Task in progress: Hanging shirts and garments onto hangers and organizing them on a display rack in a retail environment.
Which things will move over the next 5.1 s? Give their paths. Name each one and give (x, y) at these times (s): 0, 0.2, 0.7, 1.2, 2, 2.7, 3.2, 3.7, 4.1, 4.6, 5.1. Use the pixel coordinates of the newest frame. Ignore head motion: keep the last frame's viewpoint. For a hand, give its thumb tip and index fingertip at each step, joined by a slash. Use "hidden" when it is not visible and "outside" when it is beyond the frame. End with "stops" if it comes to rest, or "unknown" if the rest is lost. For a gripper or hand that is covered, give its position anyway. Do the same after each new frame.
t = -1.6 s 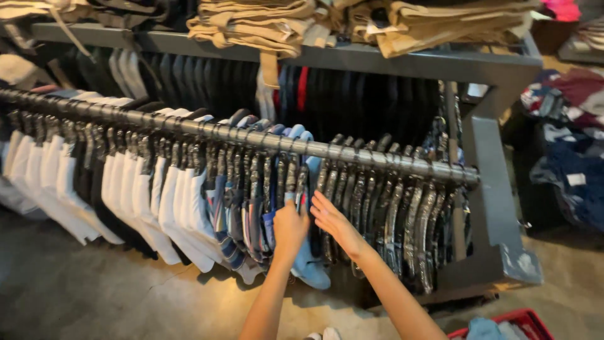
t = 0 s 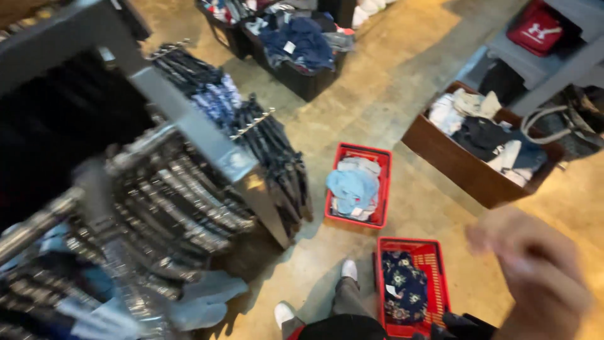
light blue shirt with red collar trim: (352, 189) (352, 189) (352, 189) (356, 190) (433, 132) (387, 142) (379, 234) (337, 327) outside outside outside
black plastic-wrapped hanger: (118, 255) (334, 207) (344, 181) (333, 187) (378, 75) (376, 162) (343, 248) (318, 329) (323, 321) (306, 286) outside
left hand: (231, 335)/(219, 318) (323, 270)/(315, 255) (340, 212)/(335, 209) (333, 206)/(328, 209) (386, 110)/(379, 105) (363, 227)/(349, 202) (344, 300)/(329, 276) outside/(297, 334) outside outside outside
right hand: (524, 271)/(511, 269) (457, 185)/(451, 180) (374, 212)/(372, 212) (358, 208)/(359, 206) (458, 120)/(464, 101) (387, 117)/(383, 110) (370, 174)/(364, 164) (346, 308)/(307, 303) (363, 280)/(329, 274) (344, 252)/(327, 238) (330, 331)/(303, 325)

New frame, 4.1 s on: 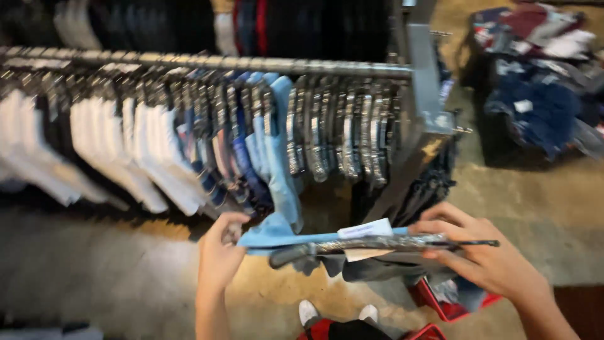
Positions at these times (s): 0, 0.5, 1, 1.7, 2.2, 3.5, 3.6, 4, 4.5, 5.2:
light blue shirt with red collar trim: (344, 257) (350, 259) (339, 277) (255, 266) (268, 231) (256, 162) (257, 165) (252, 165) (280, 160) (280, 160)
black plastic-wrapped hanger: (377, 246) (383, 226) (350, 249) (246, 254) (240, 263) (257, 97) (256, 97) (251, 94) hidden hidden
left hand: (246, 239)/(243, 221) (253, 260)/(258, 243) (253, 293)/(251, 277) (212, 305)/(204, 287) (240, 292)/(228, 279) (257, 112)/(243, 101) (258, 111)/(244, 98) (253, 111)/(243, 104) (358, 214)/(359, 211) (452, 289)/(448, 287)
right hand: (425, 253)/(409, 229) (428, 234)/(425, 218) (378, 251)/(367, 233) (261, 254)/(256, 236) (241, 144)/(250, 129) (266, 114)/(264, 106) (266, 119)/(264, 112) (276, 159)/(271, 149) (357, 252)/(355, 246) (451, 338)/(455, 336)

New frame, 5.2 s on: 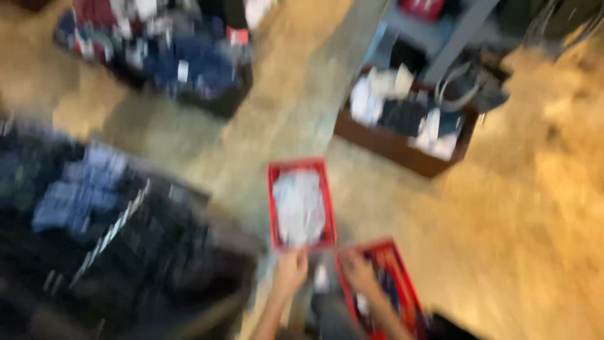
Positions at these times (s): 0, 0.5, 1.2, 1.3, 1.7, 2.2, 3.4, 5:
light gray shirt with red collar trim: (299, 208) (291, 210) (291, 173) (284, 184) (248, 242) outside outside outside
left hand: (303, 255)/(301, 256) (300, 248)/(307, 238) (278, 196)/(282, 188) (259, 200)/(264, 189) (157, 255)/(163, 256) outside unknown
right hand: (344, 269)/(343, 263) (348, 244)/(346, 240) (293, 210)/(292, 184) (289, 211)/(287, 194) (290, 178)/(290, 182) (232, 267)/(219, 251) outside outside

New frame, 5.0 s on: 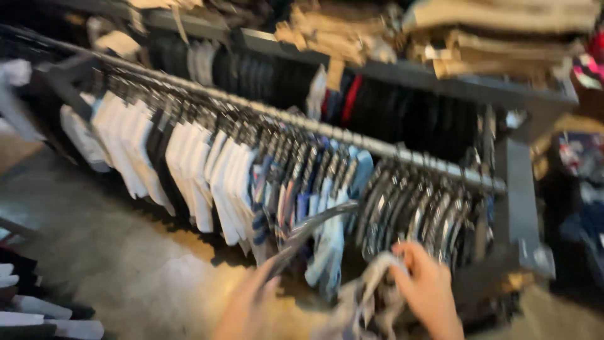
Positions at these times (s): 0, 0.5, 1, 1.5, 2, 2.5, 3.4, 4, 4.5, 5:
light gray shirt with red collar trim: (368, 302) (315, 263) (296, 289) (265, 282) (311, 262) (332, 273) (303, 303) hidden hidden (352, 255)
black plastic-wrapped hanger: (293, 246) (277, 276) (266, 297) (229, 301) (263, 261) (331, 222) (269, 309) hidden hidden (362, 182)
right hand: (392, 264)/(397, 250) (325, 220)/(332, 210) (278, 262)/(279, 251) (268, 263)/(241, 237) (308, 232)/(288, 203) (386, 198)/(380, 170) (332, 270)/(321, 245) (356, 215)/(347, 210) (372, 185)/(375, 176) (370, 185)/(372, 179)

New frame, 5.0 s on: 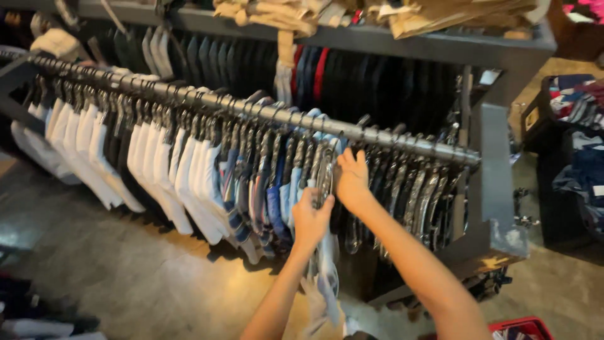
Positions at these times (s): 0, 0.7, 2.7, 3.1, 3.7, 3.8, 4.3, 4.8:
light gray shirt with red collar trim: (323, 260) (330, 250) hidden hidden hidden hidden (323, 266) (323, 266)
black plastic-wrapped hanger: (325, 179) (335, 171) hidden hidden hidden hidden hidden hidden
left hand: (330, 197)/(318, 193) (346, 190)/(335, 187) unknown
right hand: (339, 177)/(341, 170) (360, 201)/(353, 187) unknown

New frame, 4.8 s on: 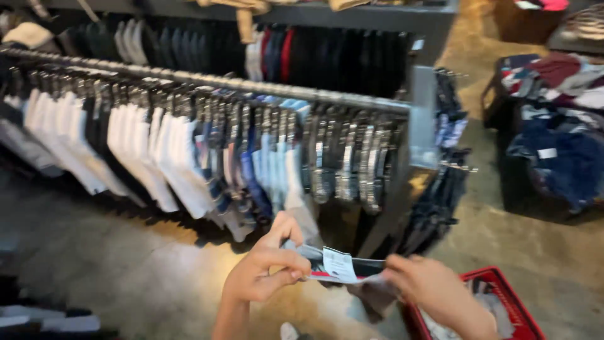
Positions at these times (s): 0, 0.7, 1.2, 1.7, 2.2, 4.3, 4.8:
pale blue-gray shirt with red collar trim: (344, 276) (193, 257) (334, 231) (318, 221) (343, 230) (155, 222) (172, 201)
black plastic-wrapped hanger: hidden hidden hidden hidden (311, 140) hidden (196, 274)
left hand: (303, 285)/(308, 276) (210, 261)/(208, 253) (308, 254)/(307, 247) (263, 222)/(264, 210) (319, 143)/(305, 134) unknown
right hand: (390, 279)/(393, 272) (267, 233)/(260, 219) (374, 203)/(378, 188) (406, 198)/(404, 181) (359, 198)/(362, 194) (165, 265)/(162, 250) (196, 243)/(167, 235)

